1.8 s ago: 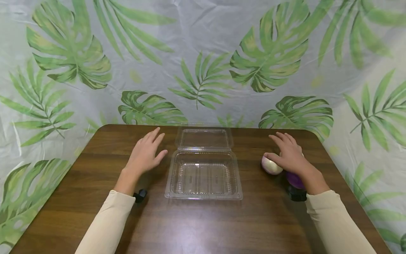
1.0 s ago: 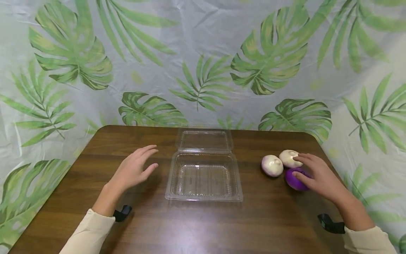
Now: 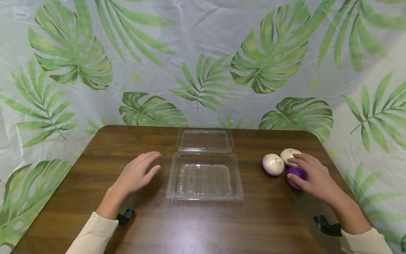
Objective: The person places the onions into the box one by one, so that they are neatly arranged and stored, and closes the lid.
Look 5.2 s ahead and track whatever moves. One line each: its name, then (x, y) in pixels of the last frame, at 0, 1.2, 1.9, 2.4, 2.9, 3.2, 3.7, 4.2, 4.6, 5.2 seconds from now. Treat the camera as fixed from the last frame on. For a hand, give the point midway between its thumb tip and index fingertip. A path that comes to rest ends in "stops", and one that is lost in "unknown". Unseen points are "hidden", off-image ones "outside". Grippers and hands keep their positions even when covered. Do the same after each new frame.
left hand: (164, 160) (174, 166) (178, 169) stops
right hand: (289, 169) (268, 167) (283, 164) (296, 166) (309, 167) (311, 169) (309, 175) (304, 175) (301, 177) (301, 178)

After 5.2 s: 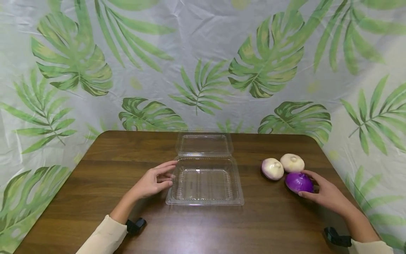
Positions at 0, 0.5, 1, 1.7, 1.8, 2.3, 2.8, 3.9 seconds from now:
purple onion: (299, 183) (302, 183) (305, 180) (312, 168) (311, 166) (304, 152) (282, 134) (265, 121)
right hand: (300, 182) (303, 181) (305, 180) (312, 167) (311, 165) (304, 151) (282, 134) (266, 120)

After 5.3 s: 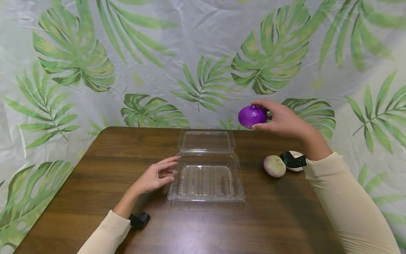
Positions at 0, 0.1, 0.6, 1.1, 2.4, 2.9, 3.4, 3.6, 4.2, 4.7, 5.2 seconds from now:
purple onion: (252, 117) (252, 118) (241, 123) (228, 139) (207, 161) (204, 169) (202, 175) (203, 176) (197, 172) stops
right hand: (253, 117) (252, 117) (243, 122) (229, 137) (207, 159) (204, 167) (202, 174) (204, 174) (198, 170) stops

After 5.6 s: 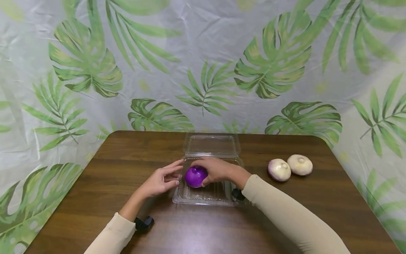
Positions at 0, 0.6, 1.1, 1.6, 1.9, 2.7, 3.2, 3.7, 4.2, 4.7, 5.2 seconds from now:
right hand: (199, 175) (198, 174) (198, 173) (199, 173) (199, 172) (213, 163) (216, 160) (232, 163) (252, 162) (279, 162) (297, 163)

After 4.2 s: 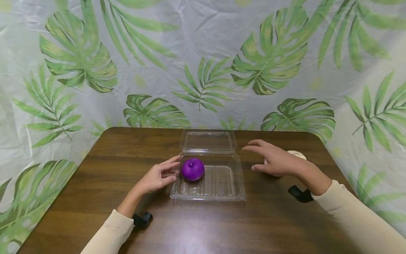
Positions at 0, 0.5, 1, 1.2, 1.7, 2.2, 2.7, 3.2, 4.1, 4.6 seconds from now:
right hand: (249, 158) (275, 158) (292, 159) (296, 160) (298, 160) (300, 157) (298, 158) (294, 158) stops

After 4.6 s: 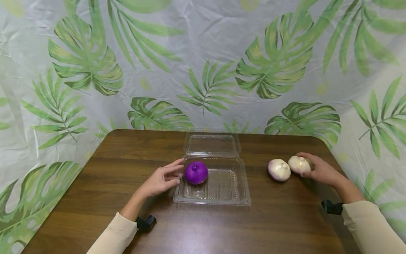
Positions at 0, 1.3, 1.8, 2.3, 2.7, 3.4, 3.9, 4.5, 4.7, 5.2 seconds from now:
white onion with purple tinge: (299, 165) (308, 163) (308, 164) (313, 152) (311, 149) (302, 143) (301, 135) (274, 147) (271, 150) (266, 153)
right hand: (299, 164) (308, 161) (308, 162) (312, 150) (312, 146) (304, 142) (302, 133) (275, 145) (271, 149) (266, 152)

